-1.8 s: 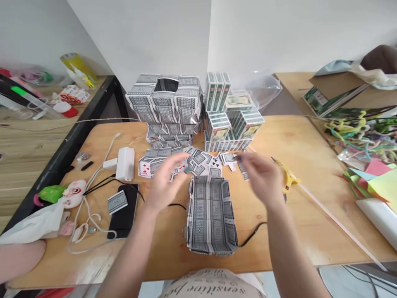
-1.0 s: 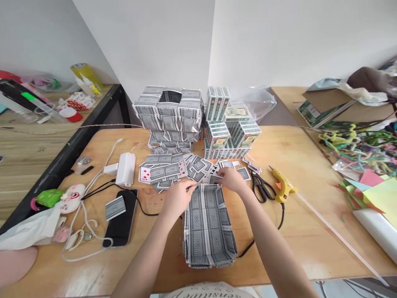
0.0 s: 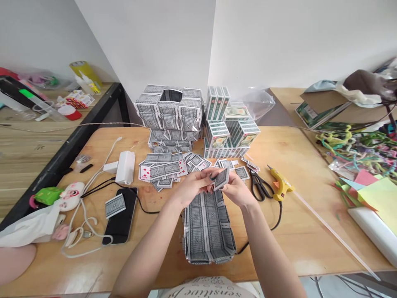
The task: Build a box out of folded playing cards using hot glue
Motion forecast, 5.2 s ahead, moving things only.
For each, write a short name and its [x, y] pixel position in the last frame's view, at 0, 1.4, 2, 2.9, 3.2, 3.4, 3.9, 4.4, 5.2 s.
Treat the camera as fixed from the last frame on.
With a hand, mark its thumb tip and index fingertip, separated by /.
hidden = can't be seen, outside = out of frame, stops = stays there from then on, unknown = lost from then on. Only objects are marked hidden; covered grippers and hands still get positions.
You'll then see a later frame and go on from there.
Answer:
folded playing card piece: [221, 179] [211, 181] [209, 181] [208, 181] [210, 180] [211, 181] [210, 182] stops
left hand: [214, 178]/[216, 181] [196, 183]/[203, 182] [197, 183]/[203, 182] [198, 185]/[206, 181] [204, 183]/[209, 182] [203, 182]/[209, 181] [205, 184]/[210, 182] stops
right hand: [219, 184]/[212, 176] [224, 182]/[220, 183] [223, 179]/[218, 181] [215, 181]/[210, 184] [220, 181]/[210, 181] [221, 180]/[216, 182] [221, 181]/[216, 183] [222, 182]/[215, 182] [218, 183]/[212, 184]

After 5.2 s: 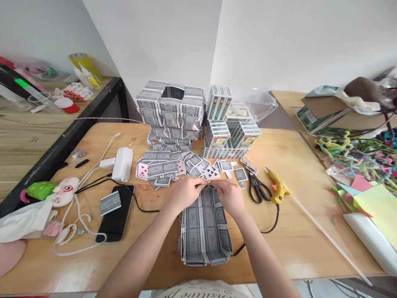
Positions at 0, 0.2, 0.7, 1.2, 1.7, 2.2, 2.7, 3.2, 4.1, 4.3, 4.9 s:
open tray-shaped box of playing cards: [205, 225] [205, 226] [206, 225] [210, 213] [216, 214] stops
folded playing card piece: [207, 185] [205, 186] [199, 182] [185, 186] [196, 176] [192, 183] [192, 185] [193, 187] [193, 186] [191, 184] [194, 182]
left hand: [204, 184]/[209, 185] [202, 188]/[207, 181] [198, 184]/[201, 185] [188, 187]/[189, 190] [195, 182]/[200, 170] [192, 187]/[194, 186] [194, 184]/[195, 186] [194, 185]/[194, 189] [194, 187]/[196, 179] [195, 185]/[199, 179] [196, 184]/[199, 181]
right hand: [216, 184]/[210, 185] [215, 185]/[209, 184] [207, 182]/[202, 184] [223, 200]/[220, 184] [226, 192]/[216, 187] [225, 192]/[217, 186] [226, 191]/[217, 186] [225, 191]/[217, 186] [225, 192]/[217, 186] [225, 191]/[217, 186] [230, 170]/[227, 166]

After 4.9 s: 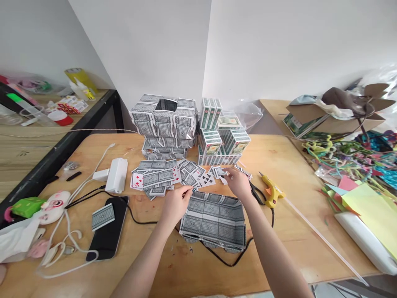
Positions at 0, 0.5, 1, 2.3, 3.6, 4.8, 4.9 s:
folded playing card piece: [190, 190] [189, 190] [195, 191] [194, 191] [198, 196] stops
left hand: [191, 191]/[195, 189] [190, 191]/[196, 186] [192, 192]/[197, 189] [191, 192]/[197, 189] [192, 204]/[199, 196] [192, 206]/[198, 187] [192, 206]/[199, 187]
right hand: [225, 176]/[222, 172] [221, 175]/[219, 175] [211, 190]/[205, 190] [200, 191]/[198, 195] [210, 193]/[204, 197] [206, 194]/[201, 195] [207, 195]/[201, 195]

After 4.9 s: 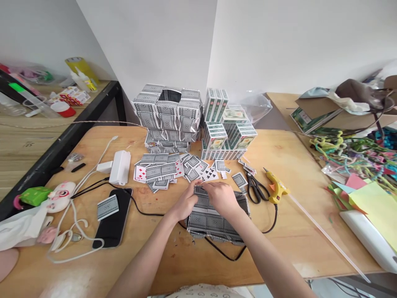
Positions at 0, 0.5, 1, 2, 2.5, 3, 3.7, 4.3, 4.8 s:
open tray-shaped box of playing cards: [217, 215] [219, 215] [219, 216] [218, 215] [217, 207] [217, 208] [210, 190] [214, 191] [214, 192]
folded playing card piece: [200, 190] [200, 190] [200, 191] [200, 192] [201, 192] [201, 195] [203, 198] [205, 204] [206, 204]
left hand: [195, 200]/[202, 182] [196, 197]/[203, 183] [196, 197]/[204, 184] [196, 201]/[199, 184] [198, 212]/[193, 179] [210, 215]/[194, 181] [205, 218]/[192, 181] [205, 219]/[198, 185] [208, 220]/[200, 186]
right hand: [210, 190]/[204, 189] [208, 189]/[200, 189] [210, 190]/[202, 190] [208, 192]/[203, 186] [223, 201]/[211, 197] [233, 206]/[227, 212] [216, 204]/[215, 216] [218, 208]/[227, 220] [218, 208]/[227, 219]

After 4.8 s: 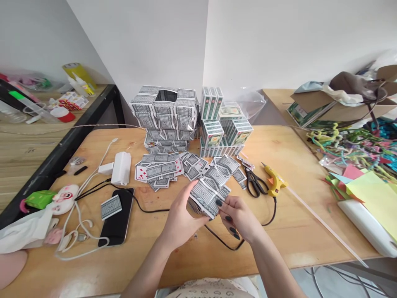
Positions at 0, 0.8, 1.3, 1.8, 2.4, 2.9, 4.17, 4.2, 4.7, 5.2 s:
open tray-shaped box of playing cards: [213, 186] [211, 185] [212, 188] [212, 198] [210, 203] [209, 201] [212, 204] stops
folded playing card piece: [205, 199] [204, 196] [202, 193] [194, 187] [186, 181] [189, 178] [194, 177] stops
right hand: [217, 201]/[226, 211] [215, 200]/[223, 211] [217, 196]/[223, 210] [232, 186]/[234, 173] [221, 183]/[217, 171] [207, 175]/[200, 174] [201, 175]/[196, 176] [201, 175]/[196, 175] stops

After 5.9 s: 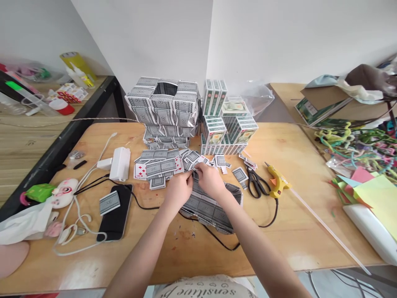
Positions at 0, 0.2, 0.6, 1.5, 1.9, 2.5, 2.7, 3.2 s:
folded playing card piece: [194, 175] [194, 175] [195, 175] [193, 175] [191, 176] [188, 176] [188, 176] [186, 184]
yellow hot glue gun: [279, 180] [279, 180] [279, 180] [279, 180] [279, 180] [279, 180] [277, 179] [236, 175]
left hand: [191, 177]/[195, 173] [191, 176]/[195, 171] [191, 176]/[195, 171] [193, 176]/[197, 172] [193, 178]/[199, 169] [193, 176]/[196, 172] [192, 180]/[195, 172] [189, 191]/[192, 175]
right hand: [200, 172]/[195, 170] [204, 171]/[199, 173] [204, 173]/[199, 173] [202, 171]/[197, 174] [211, 167]/[206, 166] [273, 182]/[275, 191] [271, 185]/[275, 190] [228, 193]/[238, 185]

